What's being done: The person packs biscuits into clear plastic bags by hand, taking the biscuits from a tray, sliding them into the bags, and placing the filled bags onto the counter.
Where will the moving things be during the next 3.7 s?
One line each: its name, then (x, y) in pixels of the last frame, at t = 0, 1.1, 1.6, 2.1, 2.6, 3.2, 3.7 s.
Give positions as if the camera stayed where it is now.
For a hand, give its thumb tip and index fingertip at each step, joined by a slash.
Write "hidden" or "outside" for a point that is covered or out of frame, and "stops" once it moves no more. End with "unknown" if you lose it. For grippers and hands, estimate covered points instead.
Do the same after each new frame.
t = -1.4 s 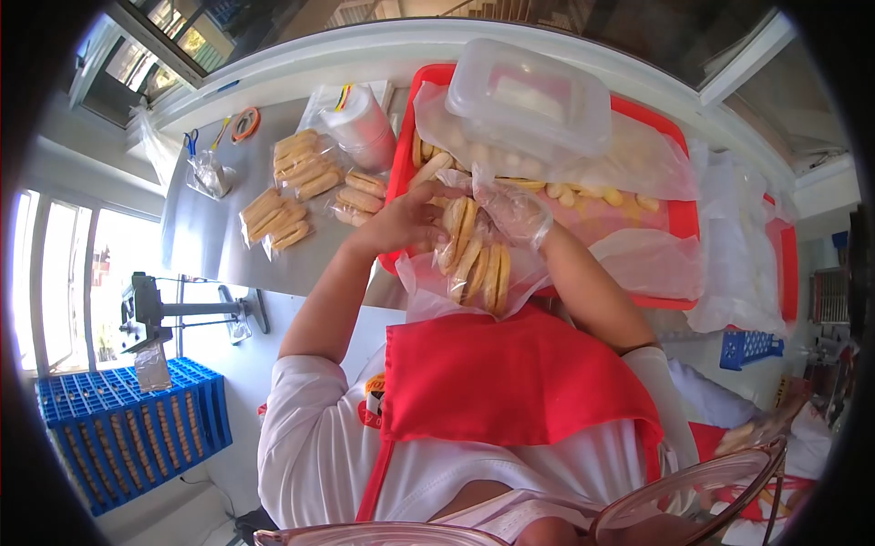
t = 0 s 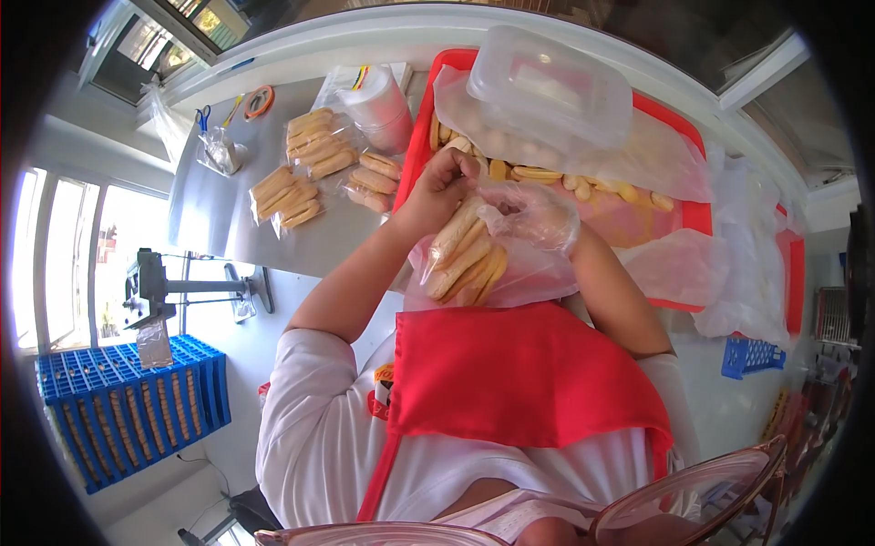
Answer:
clear plastic bag of biscuits: (466, 255) (514, 261) (516, 269) (521, 272) (526, 235) (513, 243) (510, 251)
left hand: (475, 186)/(469, 176) (484, 194)/(486, 188) (487, 202)/(490, 194) (490, 205)/(493, 192) (502, 234)/(506, 202) (505, 236)/(505, 204) (507, 243)/(509, 215)
right hand: (490, 218)/(477, 194) (504, 199)/(498, 210) (502, 219)/(498, 219) (507, 223)/(506, 219) (559, 189)/(553, 191) (534, 246)/(537, 232) (527, 259)/(536, 224)

